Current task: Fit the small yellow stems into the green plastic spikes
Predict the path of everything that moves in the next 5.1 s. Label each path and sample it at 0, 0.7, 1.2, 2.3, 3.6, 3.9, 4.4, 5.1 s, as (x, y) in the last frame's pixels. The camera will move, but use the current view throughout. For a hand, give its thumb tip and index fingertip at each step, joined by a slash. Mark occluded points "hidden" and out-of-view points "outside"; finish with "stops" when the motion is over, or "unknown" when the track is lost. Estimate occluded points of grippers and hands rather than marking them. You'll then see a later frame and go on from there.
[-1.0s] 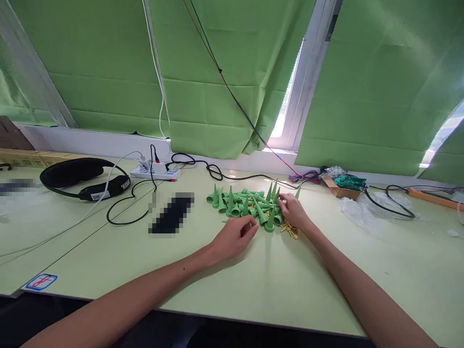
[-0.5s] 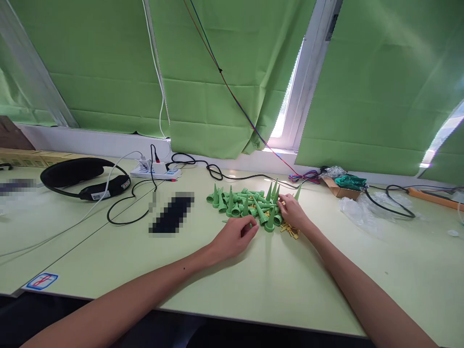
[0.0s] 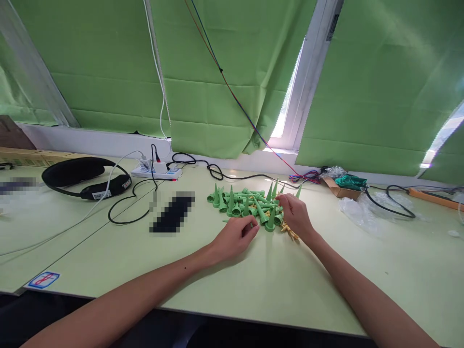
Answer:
green plastic spike: (271, 221) (261, 230) (258, 229) (255, 230) stops
left hand: (258, 227)/(256, 234) (258, 233)/(258, 230) (257, 238)/(251, 242) (256, 240)/(250, 243) (258, 233)/(254, 237) (257, 227)/(255, 231) (255, 224)/(253, 229) (254, 226)/(255, 226)
right hand: (282, 196)/(276, 204) (263, 213)/(270, 226) (263, 216)/(261, 226) (272, 220)/(268, 220) (271, 216)/(269, 218) (270, 211)/(268, 212) (269, 208)/(268, 210) (266, 211)/(266, 211)

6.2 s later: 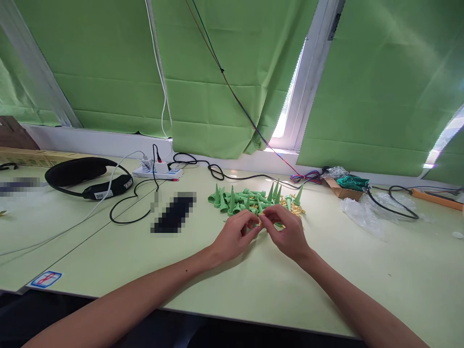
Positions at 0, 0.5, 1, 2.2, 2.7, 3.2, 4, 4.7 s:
green plastic spike: (254, 230) (255, 231) (254, 230) (255, 224) (255, 226) (253, 221) stops
small yellow stem: (260, 224) (259, 220) (260, 217) (265, 212) (264, 212) (260, 219) stops
left hand: (261, 225)/(259, 228) (259, 223)/(258, 225) (256, 219)/(256, 226) (260, 230)/(257, 223) (257, 232)/(250, 236) (254, 216)/(252, 221) stops
right hand: (264, 217)/(263, 218) (265, 215)/(263, 217) (266, 213)/(263, 220) (267, 211)/(268, 220) (266, 212)/(266, 220) (262, 217)/(263, 224) (260, 220)/(262, 228) (260, 218)/(267, 228)

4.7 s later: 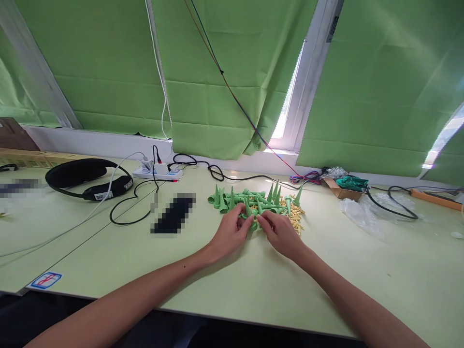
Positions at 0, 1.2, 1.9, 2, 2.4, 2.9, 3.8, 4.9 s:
green plastic spike: (252, 219) (255, 220) (258, 223) (259, 226) (258, 224) (256, 218) (256, 221) (258, 217)
left hand: (255, 217)/(250, 220) (256, 234)/(260, 220) (256, 211)/(255, 230) (257, 213)/(255, 230) (262, 223)/(254, 226) (262, 224)/(257, 220) (257, 214)/(253, 227) (257, 220)/(255, 211)
right hand: (259, 218)/(266, 229) (264, 214)/(274, 228) (266, 210)/(270, 226) (266, 210)/(271, 225) (263, 213)/(271, 228) (265, 213)/(273, 228) (262, 214)/(271, 229) (267, 209)/(271, 224)

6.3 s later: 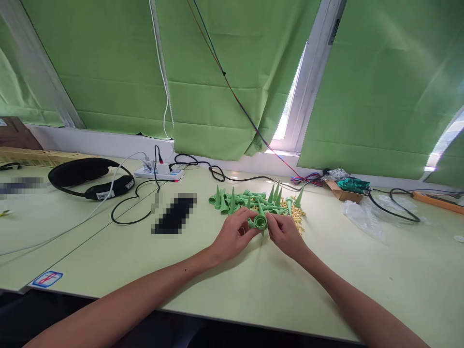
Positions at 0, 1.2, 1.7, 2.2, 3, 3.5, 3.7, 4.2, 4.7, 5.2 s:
green plastic spike: (260, 221) (259, 225) (256, 222) (257, 224) (258, 225) (261, 219) (262, 222) (263, 231) (260, 230) (257, 222)
left hand: (260, 228)/(260, 222) (260, 216)/(259, 229) (261, 220)/(255, 230) (264, 228)/(259, 231) (262, 233)/(260, 234) (260, 224)/(256, 217) (258, 215)/(256, 227) (260, 216)/(259, 233) (265, 228)/(260, 223) (264, 230)/(259, 222)

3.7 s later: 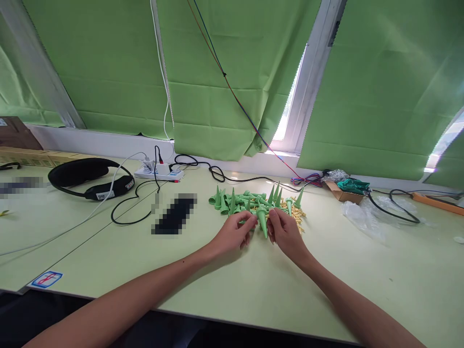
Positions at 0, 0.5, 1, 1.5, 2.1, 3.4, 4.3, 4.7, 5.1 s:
green plastic spike: (262, 222) (263, 232) (260, 230) (257, 223) (259, 222) (259, 226) (256, 227) stops
left hand: (258, 215)/(256, 228) (260, 217)/(258, 234) (265, 228)/(260, 224) (264, 231)/(259, 223) (262, 227)/(257, 219) (258, 217)/(257, 229) (263, 227)/(261, 235) (265, 234)/(262, 236) (263, 235)/(258, 237)
right hand: (270, 210)/(273, 227) (266, 213)/(271, 231) (263, 215)/(272, 233) (263, 214)/(274, 238) (265, 213)/(271, 234) (264, 217)/(270, 234) (261, 219)/(268, 236) (259, 223)/(270, 238) (259, 223)/(270, 240)

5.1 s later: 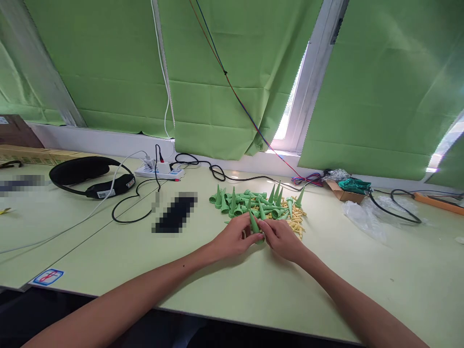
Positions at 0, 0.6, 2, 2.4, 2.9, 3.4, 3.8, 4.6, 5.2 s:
left hand: (264, 234)/(259, 236) (265, 234)/(261, 236) (262, 219)/(258, 227) (260, 214)/(264, 233) (263, 223)/(260, 232) (267, 232)/(258, 233) (265, 231)/(255, 229) (265, 231)/(253, 227) (266, 232)/(258, 233)
right hand: (259, 222)/(271, 239) (260, 220)/(271, 240) (267, 211)/(271, 230) (265, 214)/(270, 232) stops

